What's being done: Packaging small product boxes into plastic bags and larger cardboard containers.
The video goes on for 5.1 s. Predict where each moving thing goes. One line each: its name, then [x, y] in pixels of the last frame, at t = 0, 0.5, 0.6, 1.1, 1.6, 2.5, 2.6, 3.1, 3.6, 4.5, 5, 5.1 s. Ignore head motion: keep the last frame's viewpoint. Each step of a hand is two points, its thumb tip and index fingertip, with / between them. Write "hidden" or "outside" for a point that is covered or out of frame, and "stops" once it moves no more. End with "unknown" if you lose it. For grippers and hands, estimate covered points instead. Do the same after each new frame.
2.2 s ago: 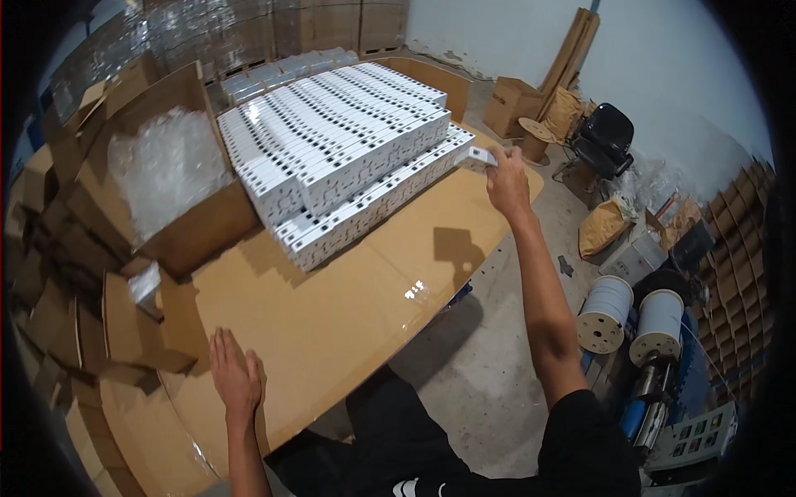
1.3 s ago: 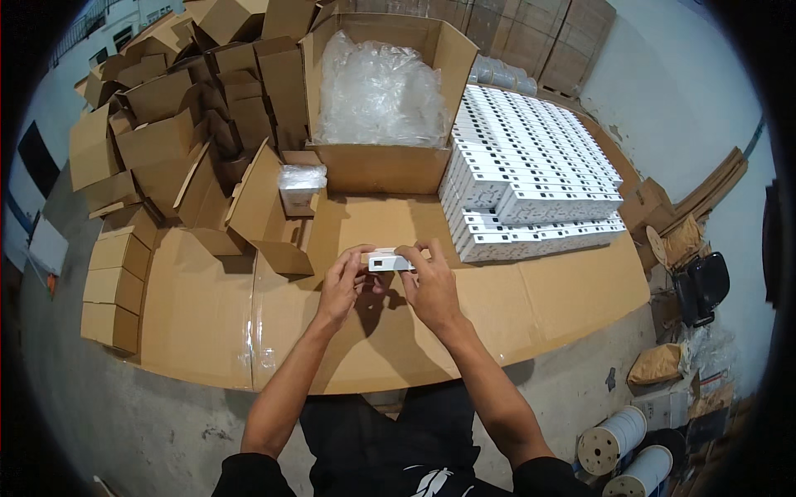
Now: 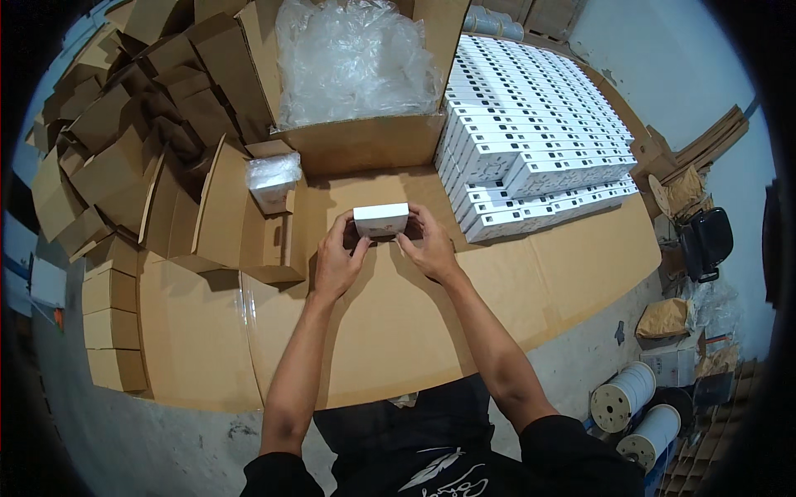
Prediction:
clear plastic bag: hidden hidden hidden hidden [332, 44] [396, 305] [391, 315] [386, 305] [395, 294] [388, 300] stops
left hand: [367, 239]/[358, 215] [355, 262]/[344, 234] [353, 264]/[343, 237] [361, 99]/[353, 81] [355, 67]/[338, 56] [377, 284]/[375, 272] [378, 287]/[377, 277] [345, 277]/[350, 267] [376, 290]/[371, 274] [344, 274]/[350, 272] [359, 283]/[362, 295] [358, 283]/[361, 295]
right hand: [398, 237]/[404, 206] [413, 248]/[413, 221] [411, 249]/[413, 223] [413, 255]/[417, 227] [409, 253]/[412, 227] [435, 271]/[420, 261] [417, 293]/[407, 281] [413, 300]/[415, 297] [409, 289]/[409, 284] [417, 277]/[411, 278] [406, 280]/[413, 272] [408, 281]/[417, 269]

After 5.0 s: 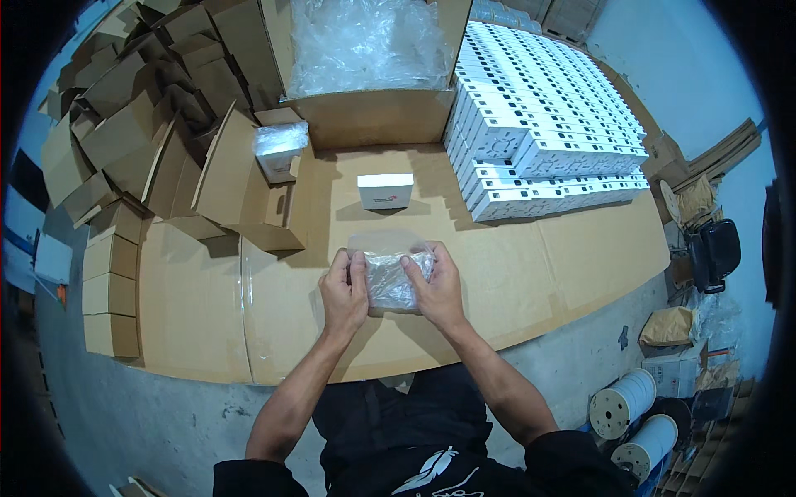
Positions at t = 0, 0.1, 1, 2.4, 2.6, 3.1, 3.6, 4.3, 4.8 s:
small white product box: [386, 191] [386, 191] [386, 191] [386, 191] [386, 191] [386, 191] [386, 191] [388, 192] [401, 168]
clear plastic bag: [391, 273] [389, 273] [391, 266] [379, 268] [382, 270] [387, 274] [382, 270] [380, 252] [374, 248]
left hand: [359, 254]/[361, 268] [357, 254]/[360, 268] [389, 286]/[381, 276] [385, 277]/[376, 263] [386, 280]/[376, 263] [398, 299]/[372, 262] [392, 291]/[366, 259] [383, 277]/[360, 251] [378, 273]/[354, 246]
right hand: [407, 255]/[415, 247] [409, 256]/[419, 244] [435, 223]/[430, 215] [402, 258]/[400, 247] [408, 254]/[404, 241] [404, 257]/[403, 253] [411, 251]/[390, 234] [410, 203]/[409, 179] [427, 191]/[440, 186]

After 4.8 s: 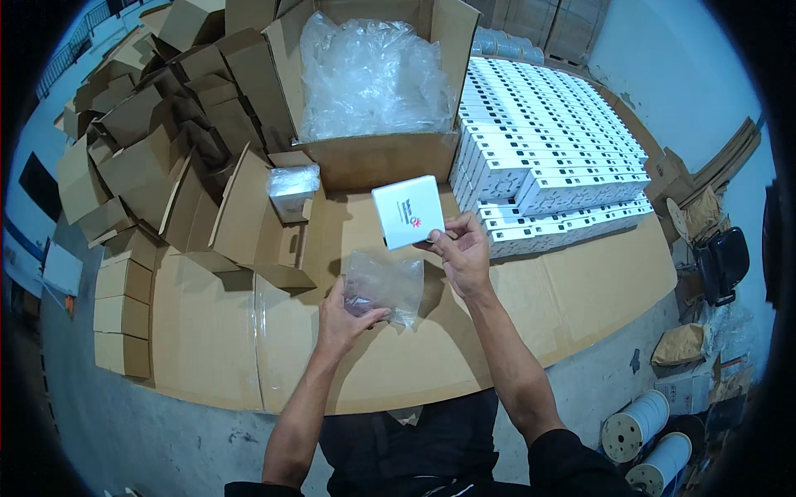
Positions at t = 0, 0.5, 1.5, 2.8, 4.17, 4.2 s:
small white product box: [409, 211] [405, 238] [396, 269] [384, 272] [394, 279] [394, 279]
left hand: [388, 311]/[365, 285] [387, 310]/[365, 288] [375, 284]/[377, 277] [347, 258]/[350, 258] [369, 266]/[361, 272] [368, 265]/[360, 272]
right hand: [435, 233]/[447, 228] [435, 242]/[449, 233] [421, 258]/[424, 247] [414, 245]/[414, 250] [408, 264]/[420, 269] [408, 264]/[419, 268]

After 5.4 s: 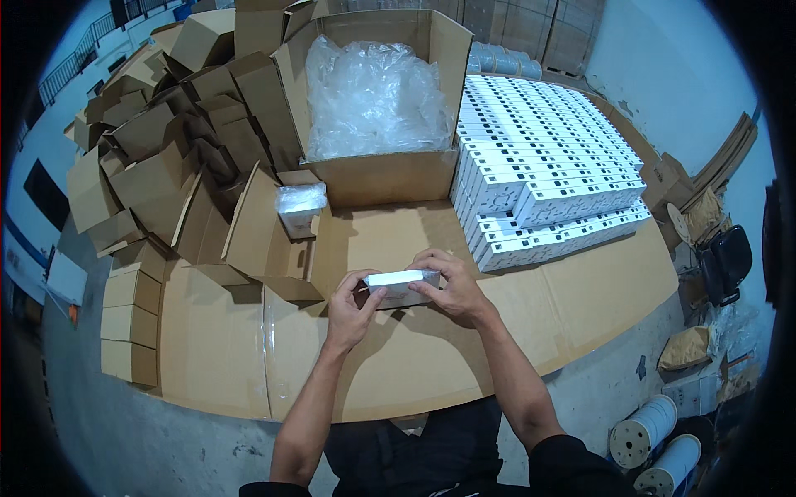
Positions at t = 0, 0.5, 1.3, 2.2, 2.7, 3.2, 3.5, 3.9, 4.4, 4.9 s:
small white product box: [400, 287] [399, 283] [313, 177] [297, 218] [299, 220] [300, 225] [300, 216] stops
clear plastic bag: [402, 287] [401, 283] [313, 179] [296, 216] [298, 219] [299, 222] [301, 214] stops
left hand: [384, 291]/[379, 275] [382, 288]/[376, 274] [389, 306]/[379, 283] [389, 305]/[379, 284] [387, 305]/[377, 284] [389, 311]/[376, 284] [387, 308]/[377, 283] [372, 307]/[370, 285] [376, 302]/[363, 281] [371, 305]/[355, 286]
right hand: [414, 284]/[411, 271] [417, 282]/[415, 271] [335, 193]/[335, 185] [320, 215]/[314, 203] [315, 216]/[305, 205] [314, 220]/[313, 210] [362, 235]/[361, 198] [543, 200]/[555, 170] [638, 177]/[641, 162] [631, 177]/[626, 161]

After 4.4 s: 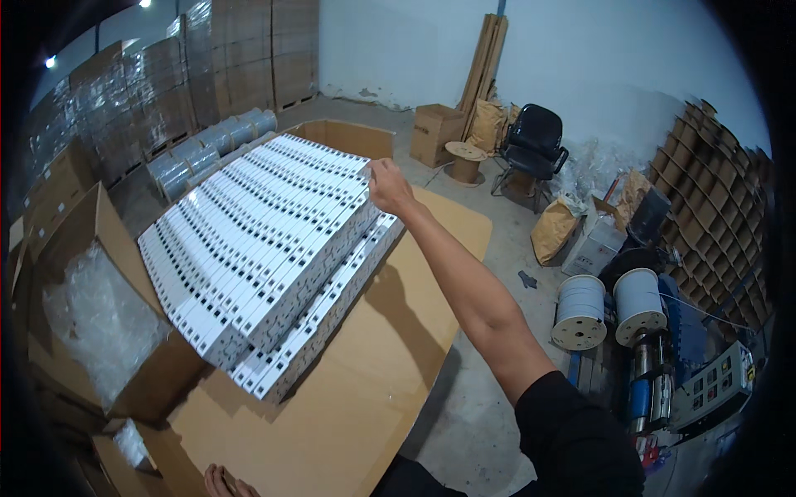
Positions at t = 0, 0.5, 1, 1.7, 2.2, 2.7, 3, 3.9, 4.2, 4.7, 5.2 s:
small white product box: [368, 170] [368, 174] [366, 173] [374, 173] [374, 153] [246, 350] [211, 448] [215, 441] [218, 446] stops
left hand: [239, 481]/[220, 469] [238, 485]/[220, 475] [237, 485]/[219, 476] [239, 484]/[220, 473] [239, 482]/[220, 471] [237, 474]/[225, 465] [209, 451]/[211, 441] [225, 451]/[206, 436] [226, 452]/[208, 438] [232, 468]/[213, 456] [185, 451]/[171, 438]
right hand: [372, 182]/[367, 164] [373, 179]/[360, 169] [365, 179]/[362, 167] [381, 175]/[377, 165] [381, 159]/[382, 143] [263, 348]/[255, 322] [222, 424]/[222, 422] [242, 430]/[231, 413] [244, 435]/[231, 416] [253, 438]/[236, 415] [265, 443]/[248, 415]

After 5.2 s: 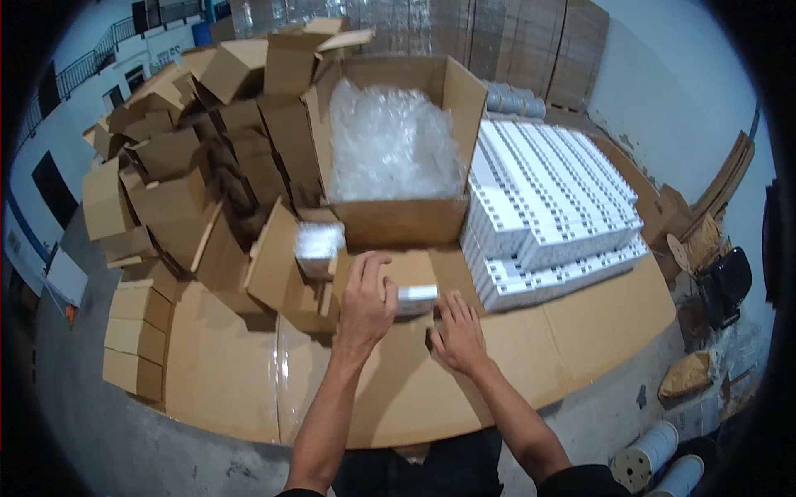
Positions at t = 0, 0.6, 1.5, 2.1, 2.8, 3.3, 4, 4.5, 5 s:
clear plastic bag: hidden hidden [352, 136] [412, 366] [410, 354] [408, 358] [417, 367] stops
left hand: [385, 280]/[386, 261] [357, 97]/[356, 86] [361, 126]/[355, 122] [391, 342]/[395, 345] [400, 359]/[386, 341] [382, 356]/[385, 352] stops
right hand: [433, 330]/[442, 301] [431, 332]/[441, 306] [438, 325]/[445, 301] [434, 354]/[426, 343] [435, 346]/[432, 348] [440, 344]/[435, 353] [448, 341]/[441, 353] [445, 347]/[442, 355] [455, 344]/[446, 353]

